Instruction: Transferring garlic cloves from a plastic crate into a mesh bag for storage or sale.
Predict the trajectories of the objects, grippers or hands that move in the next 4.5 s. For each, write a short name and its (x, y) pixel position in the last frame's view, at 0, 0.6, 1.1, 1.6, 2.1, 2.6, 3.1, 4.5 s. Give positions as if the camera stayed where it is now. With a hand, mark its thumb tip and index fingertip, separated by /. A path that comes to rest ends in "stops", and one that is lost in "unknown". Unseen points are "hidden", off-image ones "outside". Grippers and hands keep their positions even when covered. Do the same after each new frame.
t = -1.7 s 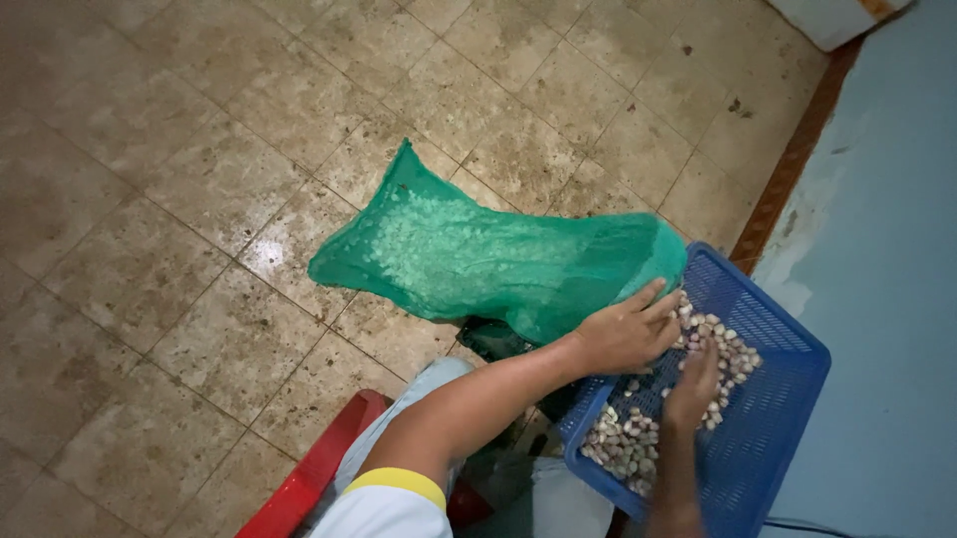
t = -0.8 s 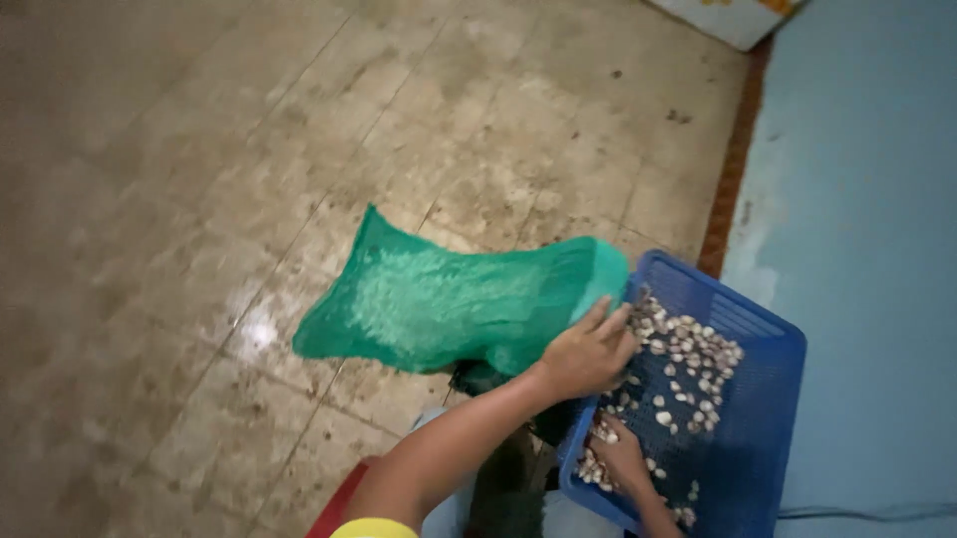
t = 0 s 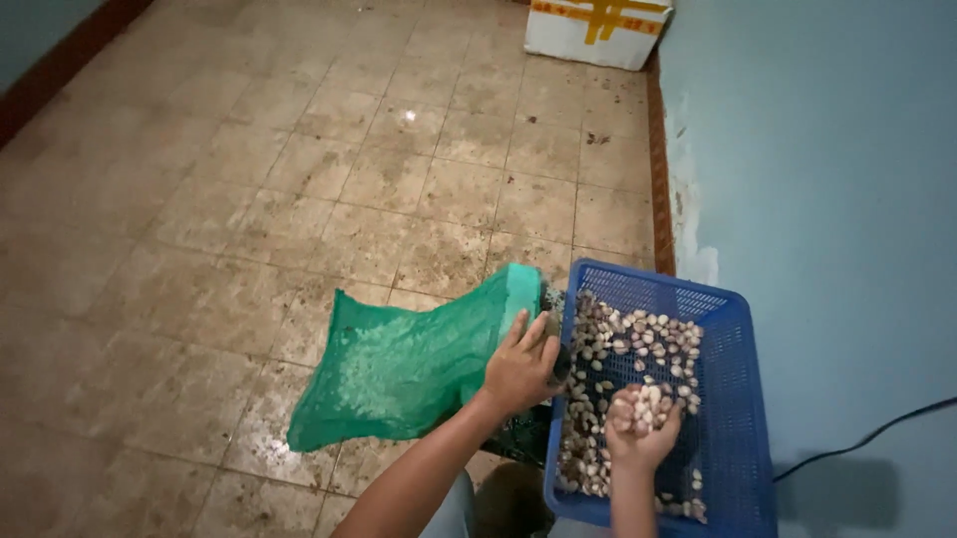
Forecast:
handful of garlic cloves: (643, 409) (602, 361) (595, 362) (599, 355) (596, 360) (599, 362) (599, 360) (581, 361)
left hand: (563, 375)/(552, 338) (555, 376)/(553, 336) (552, 358)/(550, 337) (553, 363)/(550, 340) (551, 360)/(548, 339) (554, 362)/(549, 339) (556, 368)/(550, 343) (546, 349)/(550, 335)
right hand: (676, 404)/(661, 390) (646, 355)/(633, 340) (627, 364)/(626, 339) (631, 351)/(622, 336) (629, 356)/(609, 343) (631, 361)/(613, 345) (633, 360)/(611, 340) (632, 352)/(619, 325)

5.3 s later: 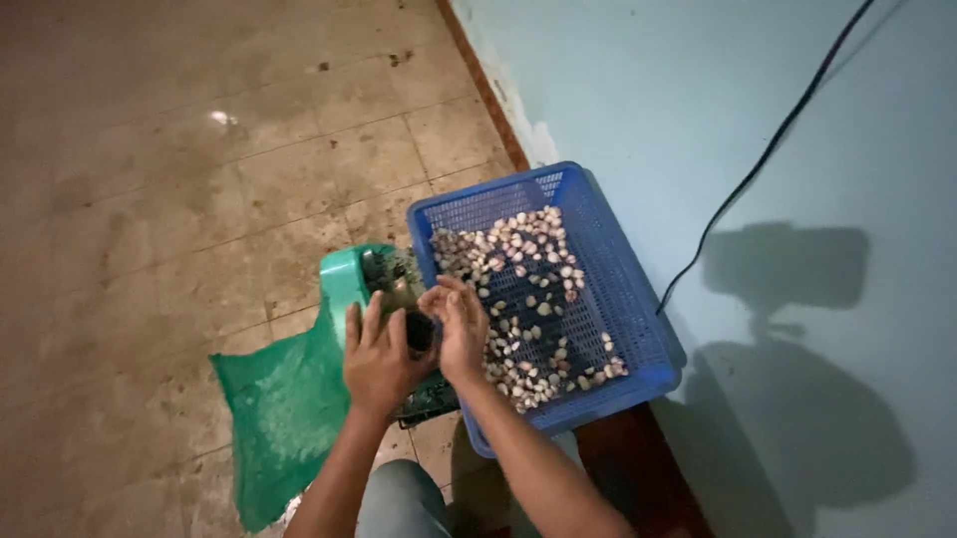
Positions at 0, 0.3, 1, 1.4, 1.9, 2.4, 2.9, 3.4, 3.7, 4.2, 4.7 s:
handful of garlic cloves: hidden hidden hidden hidden hidden (512, 368) (539, 336) (471, 307) (447, 327) (464, 315) (473, 304)
left hand: (432, 336)/(401, 309) (426, 343)/(399, 311) (428, 340)/(396, 312) (441, 347)/(408, 317) (443, 335)/(415, 309) (440, 343)/(413, 309) (431, 341)/(401, 315) (434, 347)/(403, 316) (427, 347)/(405, 328) (421, 346)/(399, 339) (412, 333)/(400, 328)
right hand: (455, 291)/(438, 280) (503, 264)/(526, 243) (504, 233)/(533, 213) (488, 246)/(518, 219) (483, 345)/(484, 325) (502, 365)/(495, 356) (555, 313)/(539, 308) (490, 281)/(474, 278) (468, 286)/(462, 292) (483, 285)/(468, 286) (491, 285)/(477, 286)

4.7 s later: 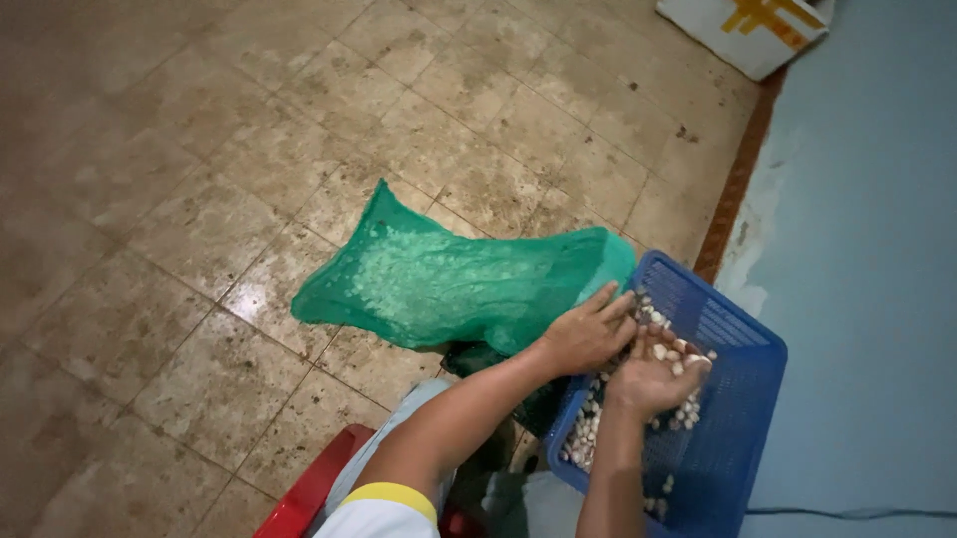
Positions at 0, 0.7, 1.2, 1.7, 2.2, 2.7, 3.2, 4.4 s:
handful of garlic cloves: (674, 357) (666, 347) (668, 343) (648, 347) hidden hidden hidden hidden
left hand: (625, 332)/(621, 319) (627, 330)/(621, 320) (631, 325)/(625, 318) (627, 333)/(629, 315) (619, 328)/(636, 307) (614, 338)/(633, 310) (621, 354)/(634, 311) (621, 354)/(629, 313)
right hand: (711, 362)/(690, 349) (674, 344)/(684, 340) (685, 349)/(668, 348) (699, 357)/(661, 338) (635, 345)/(673, 309) (595, 348)/(669, 318) (588, 411)/(620, 401) (673, 422)/(663, 405)

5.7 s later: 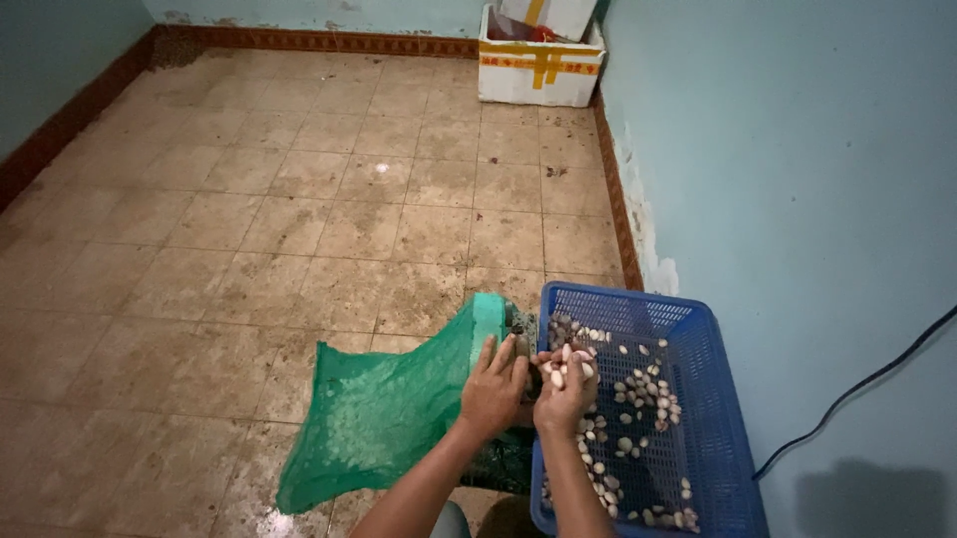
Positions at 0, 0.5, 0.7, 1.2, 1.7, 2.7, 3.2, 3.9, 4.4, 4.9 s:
handful of garlic cloves: (568, 366) (568, 362) (565, 366) (563, 366) (549, 363) hidden hidden hidden hidden hidden
handful of garlic cloves: hidden hidden hidden hidden hidden hidden hidden hidden (571, 470) (615, 446)
left hand: (525, 371)/(523, 356) (524, 369)/(524, 353) (526, 368)/(525, 352) (530, 373)/(523, 353) (528, 373)/(518, 352) (533, 385)/(517, 356) (534, 392)/(522, 355) (545, 391)/(537, 355) stops
right hand: (578, 350)/(574, 344) (588, 354)/(571, 347) (592, 356)/(568, 347) (577, 353)/(570, 343) (584, 354)/(576, 353) (580, 361)/(542, 355) (573, 400)/(580, 383) (571, 480)/(570, 466) (568, 484)/(574, 477) (624, 420)/(612, 423)

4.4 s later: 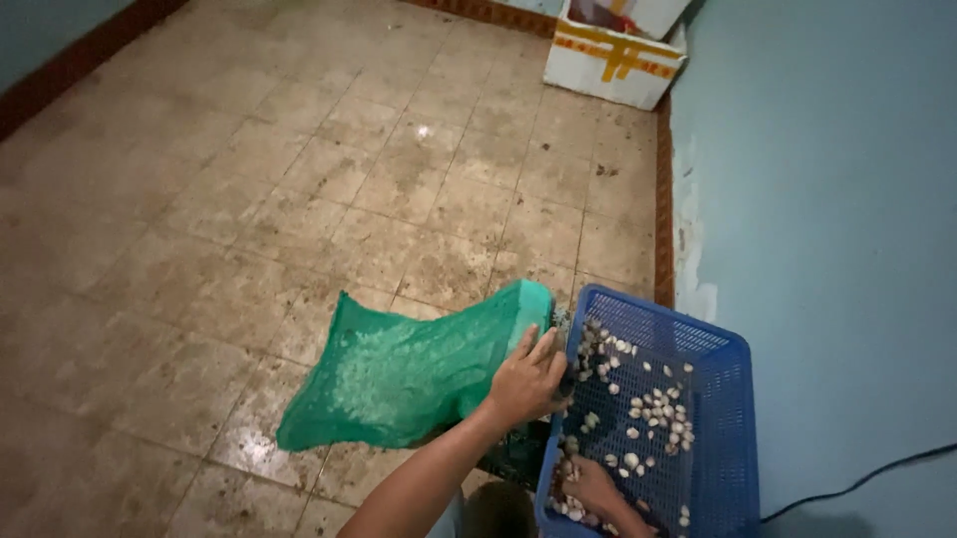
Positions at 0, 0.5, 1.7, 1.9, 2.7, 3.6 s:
handful of garlic cloves: (570, 471) (622, 458) (602, 369) (596, 368) (602, 369) (610, 377)
left hand: (563, 394)/(559, 357) (566, 393)/(559, 354) (567, 368)/(566, 355) (570, 376)/(564, 353) (568, 380)/(554, 346) (564, 366)/(559, 354)
right hand: (564, 484)/(570, 478) (636, 435)/(623, 435) (641, 360)/(625, 353) (636, 357)/(617, 353) (634, 365)/(613, 355) (640, 371)/(616, 369)

